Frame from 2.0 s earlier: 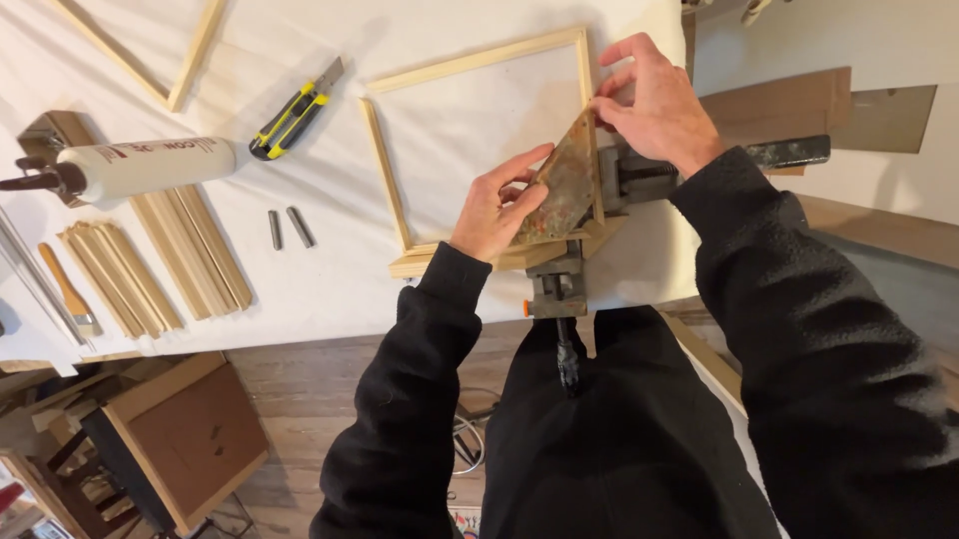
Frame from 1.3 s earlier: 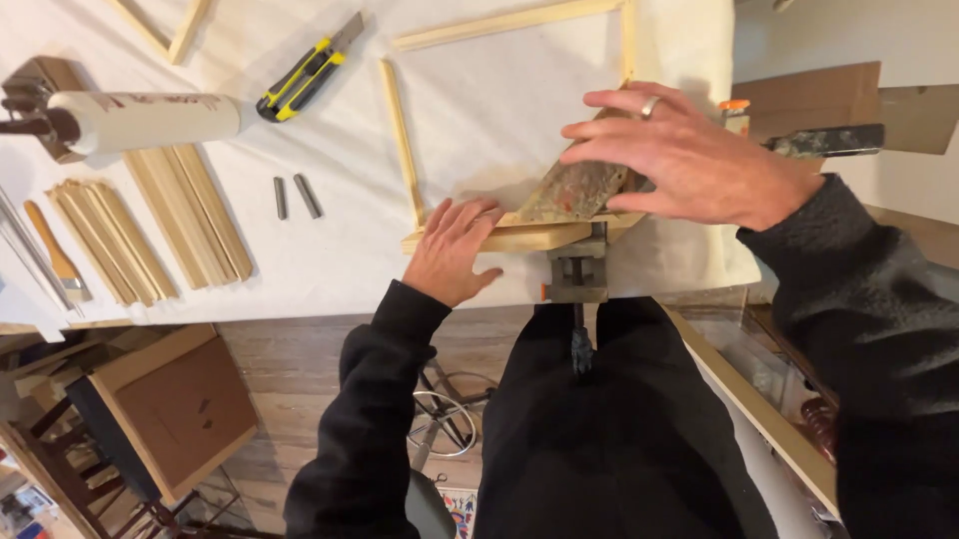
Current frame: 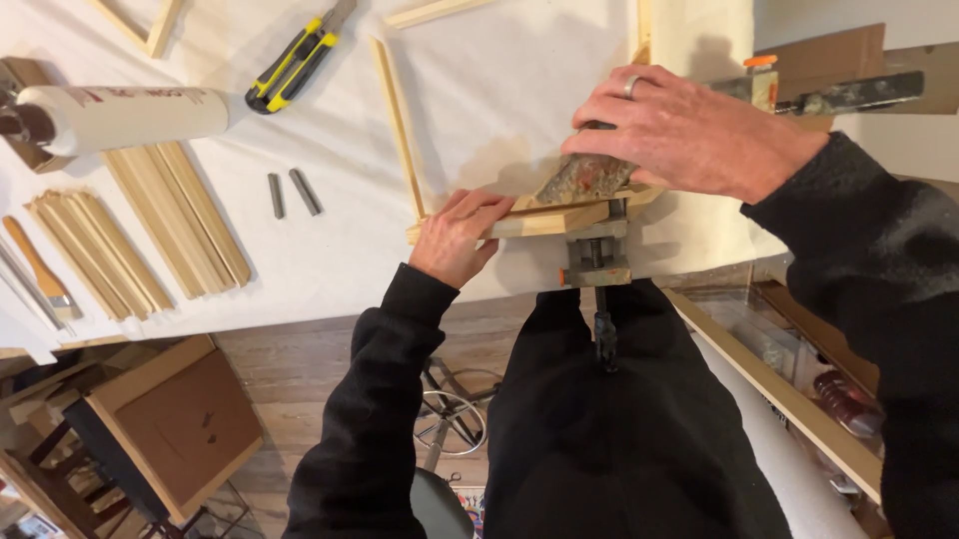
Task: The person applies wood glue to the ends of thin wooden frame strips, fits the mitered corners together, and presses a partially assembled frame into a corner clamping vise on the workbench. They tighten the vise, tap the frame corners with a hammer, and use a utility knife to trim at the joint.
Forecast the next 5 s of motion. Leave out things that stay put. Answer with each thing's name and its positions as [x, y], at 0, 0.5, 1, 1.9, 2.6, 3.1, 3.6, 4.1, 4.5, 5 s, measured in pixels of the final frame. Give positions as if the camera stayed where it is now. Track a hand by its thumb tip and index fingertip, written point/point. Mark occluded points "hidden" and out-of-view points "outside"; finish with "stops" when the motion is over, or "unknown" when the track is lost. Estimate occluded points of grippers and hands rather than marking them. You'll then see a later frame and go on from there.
L-shaped wooden frame half: [644, 22] [644, 22] [644, 22] [644, 22] [644, 22] [644, 22] [644, 22] [644, 22] [644, 22] outside
wooden spacer strips: [518, 223] [521, 219] [577, 210] [610, 204] [612, 204] [612, 207] [612, 206] [614, 203] [629, 188] [523, 205]
left hand: [493, 243]/[513, 199] [488, 236]/[497, 213] [555, 235]/[584, 213] [580, 229]/[602, 209] [582, 232]/[601, 213] [581, 233]/[601, 212] [579, 234]/[599, 213] [585, 234]/[601, 211] [612, 223]/[619, 199] [648, 222]/[659, 163]
right hand: [637, 175]/[572, 141] [628, 158]/[614, 135] [627, 151]/[621, 134] [607, 344]/[601, 321] [619, 339]/[582, 342] [612, 338]/[580, 343] [615, 339]/[582, 333] [578, 325]/[588, 340] [693, 257]/[684, 229] outside

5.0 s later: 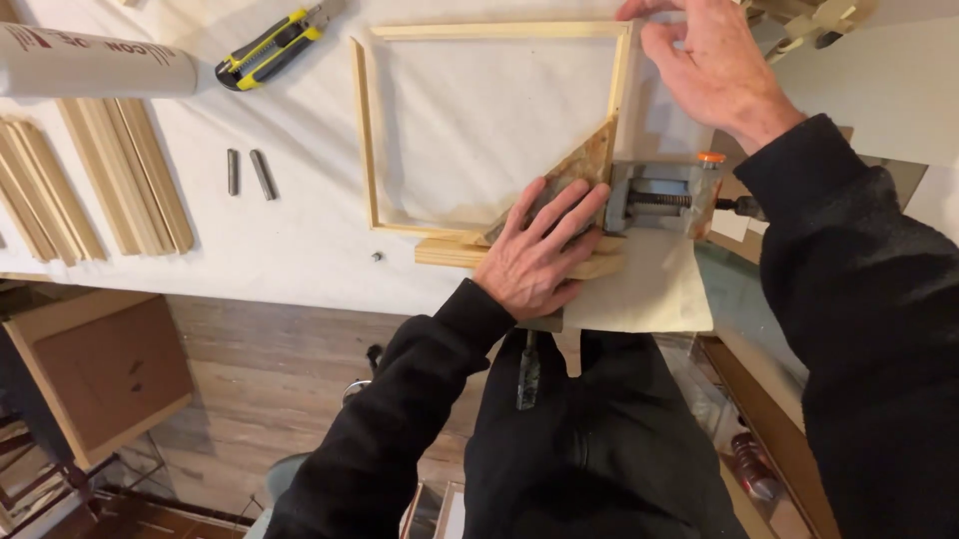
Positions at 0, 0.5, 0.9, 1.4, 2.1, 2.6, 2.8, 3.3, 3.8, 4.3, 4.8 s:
L-shaped wooden frame half: [623, 30] [628, 24] [627, 27] [591, 17] stops
black vise screw handle: [749, 207] [749, 207] [749, 207] [781, 190] [768, 193] [770, 186] [759, 188] [764, 190] [743, 195] [761, 200] [761, 200]
left hand: [575, 286]/[590, 235] [572, 283]/[587, 239] [574, 280]/[586, 239] [573, 279]/[590, 231] [568, 273]/[586, 230] [568, 276]/[581, 232] [567, 273]/[580, 231] [563, 274]/[573, 235] [563, 279]/[578, 236] [553, 266]/[566, 226] [556, 265]/[573, 225]
right hand: [656, 23]/[632, 4] [656, 25]/[630, 17] [646, 49]/outside [786, 215]/[790, 178] [777, 208]/[781, 194] [770, 214]/[768, 175] [782, 182]/[801, 211] [763, 181]/[750, 182] [702, 199]/[746, 191] [716, 283]/[718, 276] [531, 353]/[502, 376]

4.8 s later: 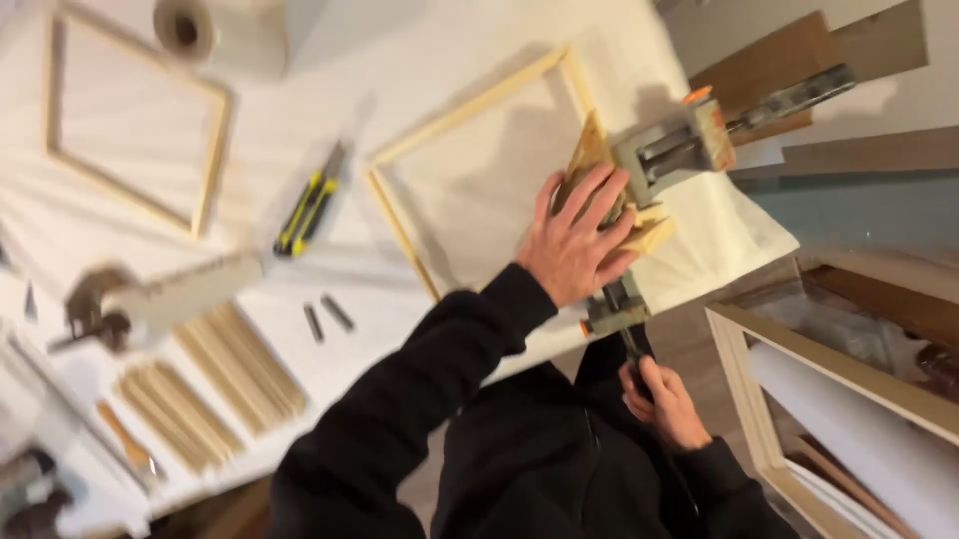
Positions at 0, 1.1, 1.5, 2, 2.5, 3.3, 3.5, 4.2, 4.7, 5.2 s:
L-shaped wooden frame half: [430, 290] [430, 290] [430, 290] [430, 290] [412, 271] [426, 265] [430, 265] [441, 257] [450, 253] [554, 233]
wooden spacer strips: [644, 237] [644, 237] [644, 237] [582, 255] [575, 256] [559, 268] [555, 271] [552, 272] [545, 274] [592, 262]
black vise screw handle: [641, 377] [651, 364] [661, 368] [677, 375] stops
left hand: [628, 245]/[624, 203] [623, 244]/[620, 205] [616, 243]/[619, 202] [513, 260]/[509, 209] [498, 273]/[513, 254] [499, 278]/[512, 256] [499, 279]/[513, 255] [501, 275]/[511, 255] [501, 274]/[508, 252] [529, 259]/[551, 234]
right hand: [646, 347]/[629, 382] [646, 362]/[646, 360] [592, 303]/[636, 277] [574, 281]/[616, 257] [570, 282]/[620, 254] [576, 281]/[609, 241] [576, 282]/[606, 244] [572, 286]/[610, 242] [569, 288]/[615, 240] [574, 291]/[620, 242]

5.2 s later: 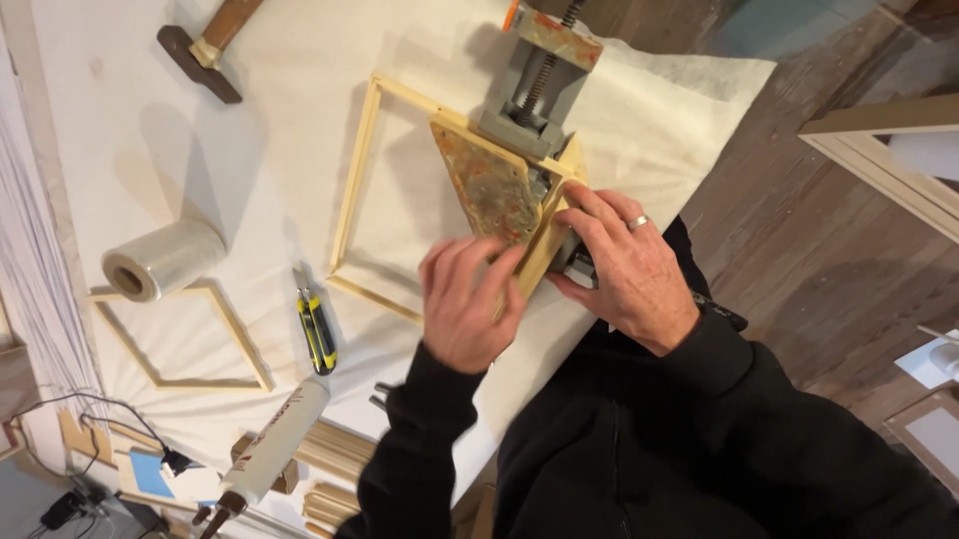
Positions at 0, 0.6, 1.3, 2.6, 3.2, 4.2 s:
black vise screw handle: [722, 314] [722, 314] [722, 314] [722, 314] [695, 306] [694, 306]
left hand: [498, 273]/[498, 242] [550, 258]/[562, 187] [546, 260]/[558, 187] [549, 258]/[556, 186] [552, 256]/[558, 188] [543, 257]/[547, 189]
right hand: [559, 278]/[566, 212] [570, 282]/[574, 216] [613, 230]/[611, 167] [668, 238]/[680, 217] [689, 311]/[696, 281] [695, 314]/[692, 285]

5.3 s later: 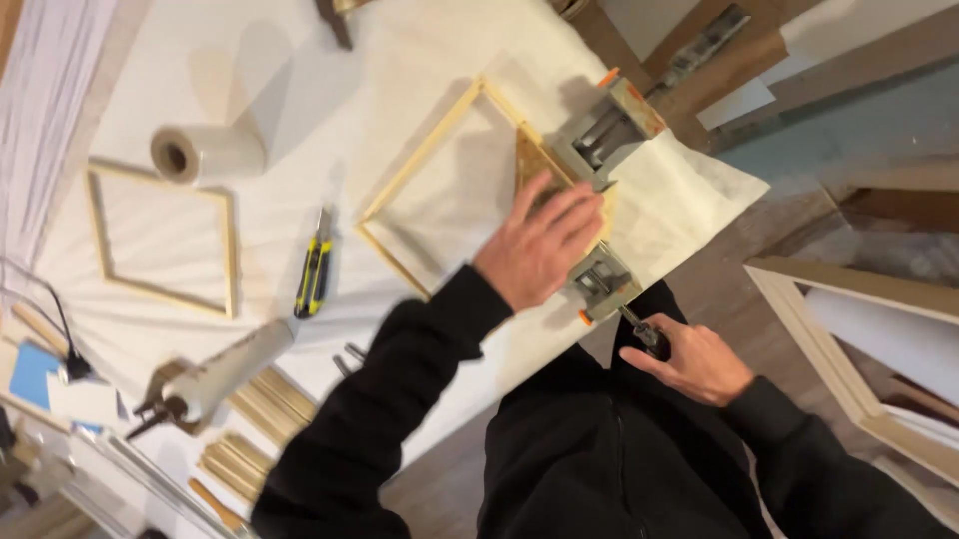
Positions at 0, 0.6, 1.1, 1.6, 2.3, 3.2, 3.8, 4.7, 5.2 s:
black vise screw handle: [707, 40] [741, 69] [731, 65] [740, 47] [755, 17] stops
small metal V-nail stack: [463, 351] [463, 351] [463, 351] [468, 345] [555, 475] [588, 459] [618, 440] [512, 361] [476, 335]
single metal V-nail: hidden hidden hidden hidden hidden hidden hidden [595, 422] [596, 446]
left hand: [567, 274]/[585, 228] [694, 334]/[693, 362] [675, 320]/[680, 338] [483, 336]/[466, 332] [566, 473]/[561, 455] [573, 492]/[582, 476] [587, 489]/[596, 472] [479, 356]/[475, 357] [509, 447]/[494, 446]
right hand: [632, 344]/[651, 327] [734, 92]/[734, 56] [746, 75]/[778, 55] [778, 129]/[775, 119] [576, 475]/[540, 474] [597, 483]/[568, 481] [614, 481]/[591, 474] [601, 423]/[606, 424] [600, 437]/[608, 447]

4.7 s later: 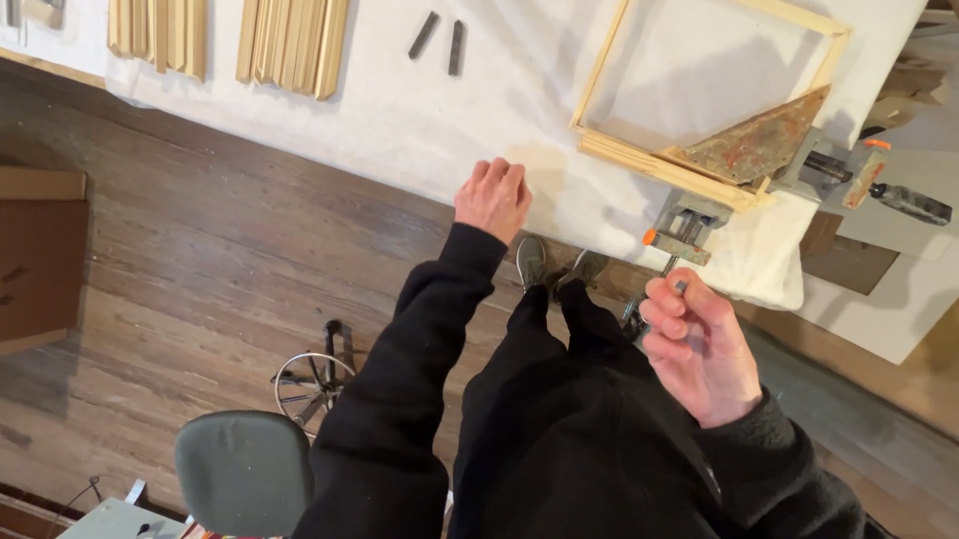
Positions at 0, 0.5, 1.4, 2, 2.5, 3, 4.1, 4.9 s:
small metal V-nail stack: [552, 218] [521, 173] stops
single metal V-nail: [680, 286] [681, 297] [670, 328] [677, 333] [737, 381] [861, 316] hidden hidden
left hand: [523, 184]/[518, 181] [582, 241]/[587, 225] [664, 345]/[656, 344] [628, 348]/[618, 353] [730, 386]/[747, 373] [850, 325]/[858, 317] [787, 229]/[792, 224] [777, 233]/[781, 225]
right hand: [694, 289]/[684, 296] [701, 292]/[688, 305] [686, 334]/[688, 351] [691, 332]/[704, 359] [740, 391]/[748, 374] [880, 339]/[879, 317] outside [833, 374]/[845, 350]

